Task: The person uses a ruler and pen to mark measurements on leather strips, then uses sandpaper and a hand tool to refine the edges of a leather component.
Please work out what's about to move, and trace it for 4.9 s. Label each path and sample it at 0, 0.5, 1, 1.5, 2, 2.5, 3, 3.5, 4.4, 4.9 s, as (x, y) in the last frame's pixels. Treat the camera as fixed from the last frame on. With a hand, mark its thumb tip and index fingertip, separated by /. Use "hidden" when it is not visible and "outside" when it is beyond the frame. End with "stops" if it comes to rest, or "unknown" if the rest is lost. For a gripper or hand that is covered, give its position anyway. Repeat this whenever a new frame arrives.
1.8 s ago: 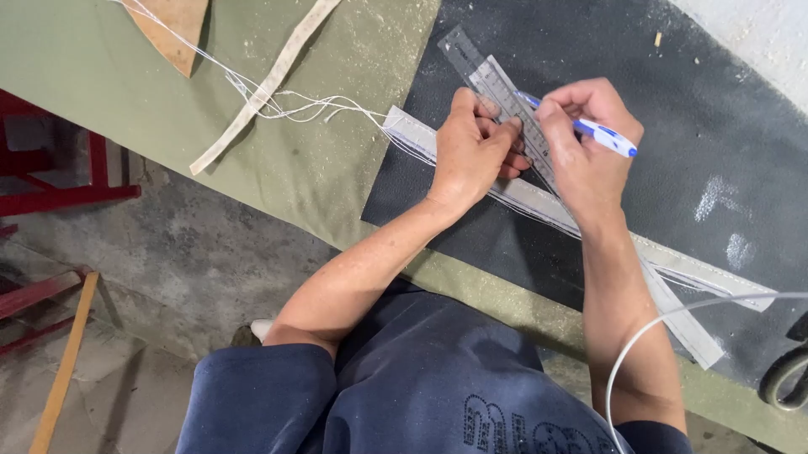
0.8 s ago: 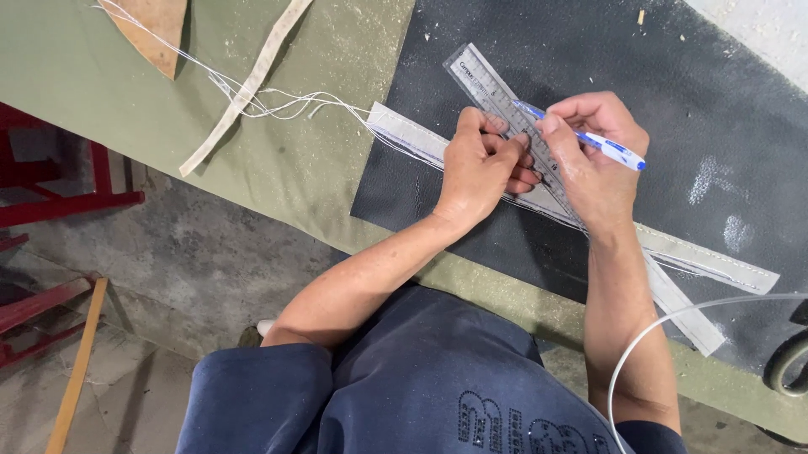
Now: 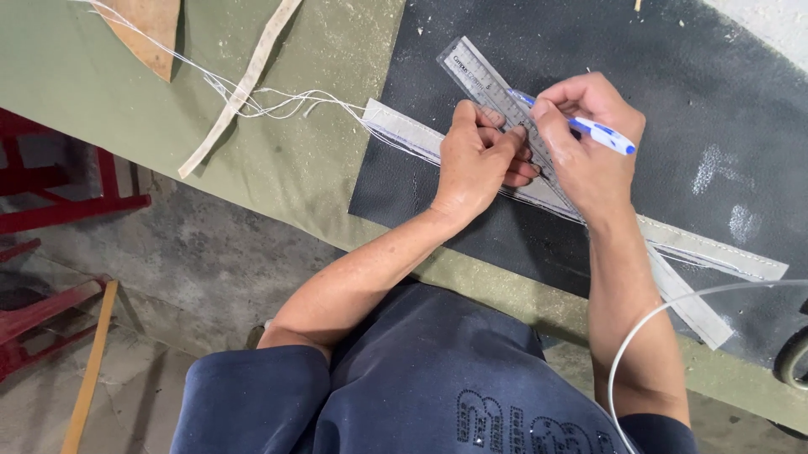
clear plastic ruler: (533, 146) (559, 187) (570, 185) (563, 164) (561, 166) (567, 175) (569, 174) (569, 176) (591, 202) (586, 196)
blue and white pen: (574, 122) (677, 222) (662, 201) (599, 147) (599, 147) (619, 149) (608, 138) (637, 164) (646, 198) (630, 184)
left hand: (521, 129)/(496, 128) (534, 156)/(522, 161) (542, 154)/(528, 157) (544, 147)/(527, 156) (541, 146)/(530, 154) (544, 149)/(528, 158) (543, 150)/(524, 159) (542, 153)/(526, 160) (568, 180)/(555, 184) (560, 180)/(555, 181)
right hand: (543, 102)/(541, 109) (636, 188)/(642, 192) (616, 173)/(624, 177) (566, 128)/(573, 121) (564, 125)/(571, 117) (581, 132)/(583, 135) (572, 123)/(575, 128) (595, 151)/(597, 154) (608, 175)/(612, 174) (596, 162)/(601, 159)

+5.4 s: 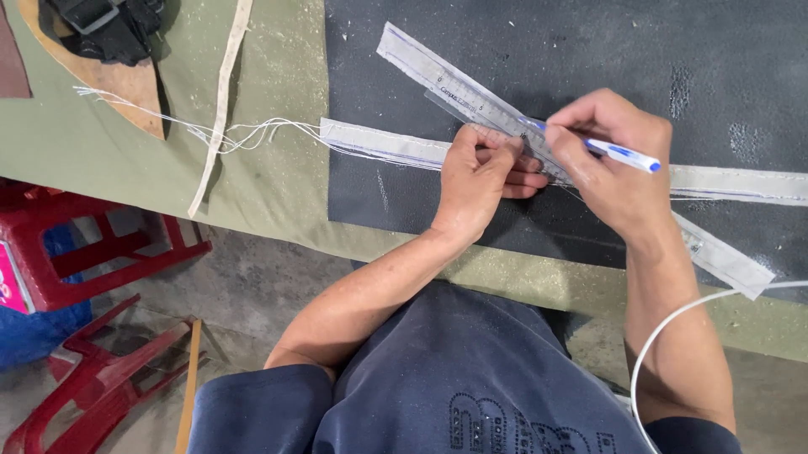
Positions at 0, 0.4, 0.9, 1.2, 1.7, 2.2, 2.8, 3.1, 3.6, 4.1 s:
clear plastic ruler: (547, 160) (549, 158) (540, 152) (549, 156) (582, 136) (671, 154) (518, 157) (587, 145) (505, 179) (509, 186)
blue and white pen: (591, 144) (603, 140) (580, 144) (666, 211) (669, 259) (745, 260) (574, 269) (600, 286) (563, 272) (615, 262)
light grey leather strip: (568, 160) (568, 160) (568, 160) (568, 160) (568, 160) (554, 159) (509, 91) (497, 110) stops
left hand: (518, 141)/(508, 148) (517, 143)/(508, 149) (519, 141)/(508, 150) (520, 141)/(506, 148) (478, 139)/(480, 145) (399, 61)/(395, 30) outside outside (493, 131)/(494, 125) (498, 133)/(486, 130)
right hand: (555, 128)/(554, 133) (560, 127)/(561, 134) (546, 128)/(546, 136) (620, 181)/(626, 190) (614, 242)/(639, 244) (680, 254)/(725, 243) (540, 257)/(553, 262) (555, 268)/(576, 272) (528, 260)/(540, 253) (582, 252)/(586, 235)

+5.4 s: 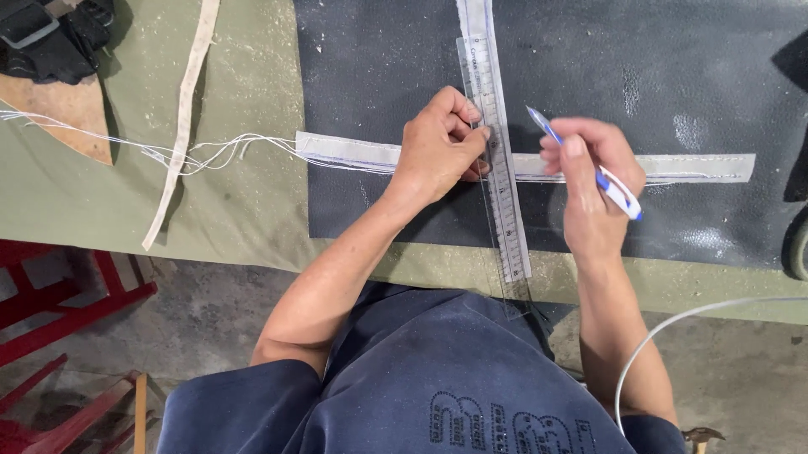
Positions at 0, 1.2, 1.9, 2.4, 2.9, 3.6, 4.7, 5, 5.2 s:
blue and white pen: (587, 165) (550, 124) (545, 119) (544, 118) (542, 148) (578, 218) (548, 151) (545, 166) (549, 186)
left hand: (485, 135)/(478, 126) (491, 129)/(471, 129) (490, 126)/(466, 128) (491, 126)/(465, 128) (488, 126)/(466, 129) (481, 138)/(465, 138) (494, 140)/(474, 140) stops
right hand: (574, 139)/(557, 127) (527, 101)/(528, 89) (522, 96)/(523, 87) (523, 95)/(520, 86) (523, 123)/(518, 116) (558, 192)/(552, 189) (528, 126)/(528, 120) (526, 139)/(524, 137) (530, 158)/(528, 157)

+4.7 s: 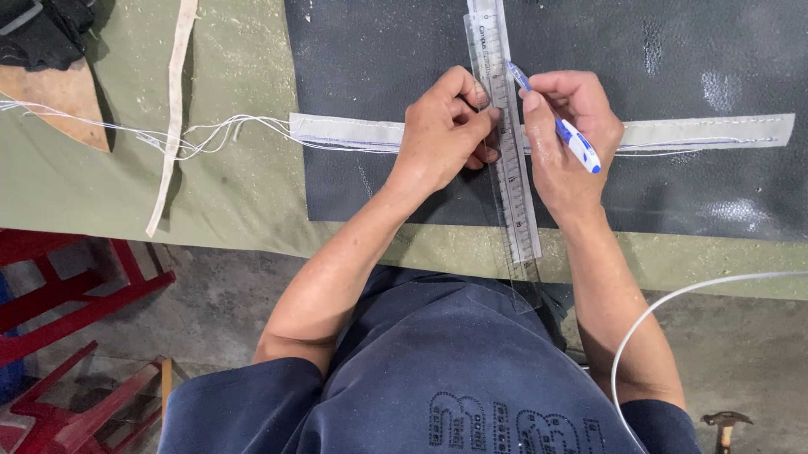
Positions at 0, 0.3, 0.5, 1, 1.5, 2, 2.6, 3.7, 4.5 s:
blue and white pen: (555, 120) (553, 137) (558, 159) (583, 202) (578, 186) (560, 156) (554, 176) (584, 203) (568, 193)
left hand: (498, 111)/(476, 112) (499, 111)/(474, 112) (496, 111)/(476, 112) (495, 115)/(476, 114) (494, 125)/(477, 124) (496, 118)/(477, 120) (497, 116)/(477, 120) (499, 125)/(484, 127) (502, 120)/(484, 120)
right hand: (533, 93)/(533, 87) (531, 107)/(530, 105) (536, 129)/(534, 128) (558, 173)/(550, 171) (553, 155)/(552, 152) (537, 130)/(539, 124) (537, 149)/(534, 142) (560, 177)/(556, 172) (549, 166)/(546, 161)

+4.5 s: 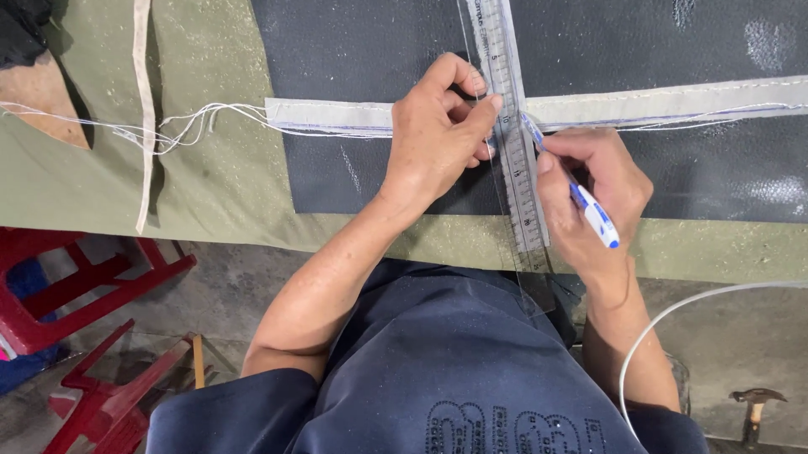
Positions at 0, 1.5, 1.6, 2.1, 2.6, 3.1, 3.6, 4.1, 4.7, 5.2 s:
clear plastic ruler: (510, 149) (619, 61) (631, 58) (604, 86) (522, 178) (526, 173) (522, 168) stops
blue and white pen: (572, 183) (613, 228) (616, 229) (592, 253) (584, 264) (632, 205) (584, 126) (577, 126) (551, 163) (582, 227)
light grey leather strip: (505, 68) (502, 45) (503, 40) (502, 2) stops
left hand: (495, 99)/(474, 100) outside outside (520, 77)/(509, 33) (505, 126)/(506, 102) (514, 120)/(505, 105) (509, 117)/(505, 103) (509, 114)/(502, 101) (511, 113)/(501, 104) (504, 121)/(500, 105)
right hand: (549, 152)/(546, 146) (578, 199)/(600, 201) (581, 199)/(603, 204) (557, 222)/(577, 223) (559, 240)/(568, 219) (607, 170)/(598, 139) (561, 93)/(561, 75) (555, 90)/(556, 75) (537, 117)/(529, 108) (564, 185)/(554, 179)

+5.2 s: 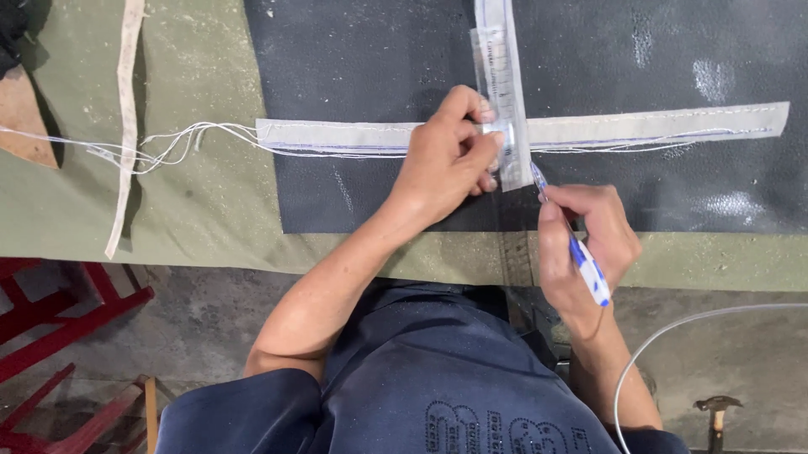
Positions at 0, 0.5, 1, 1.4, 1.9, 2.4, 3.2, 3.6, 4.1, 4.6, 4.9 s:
blue and white pen: (572, 237) (585, 225) (570, 179) (562, 174) (553, 221) (563, 232) (574, 221) (566, 222) (560, 228) (574, 237) (576, 223)
right hand: (553, 198)/(543, 193) (567, 188)/(559, 182) (547, 151)/(547, 140) (541, 147)/(540, 136) (537, 183)/(533, 180) (549, 195)/(541, 197) (556, 193)/(552, 185) (548, 189)/(544, 185) (545, 194)/(539, 191) (555, 202)/(547, 200) (558, 188)/(548, 189)

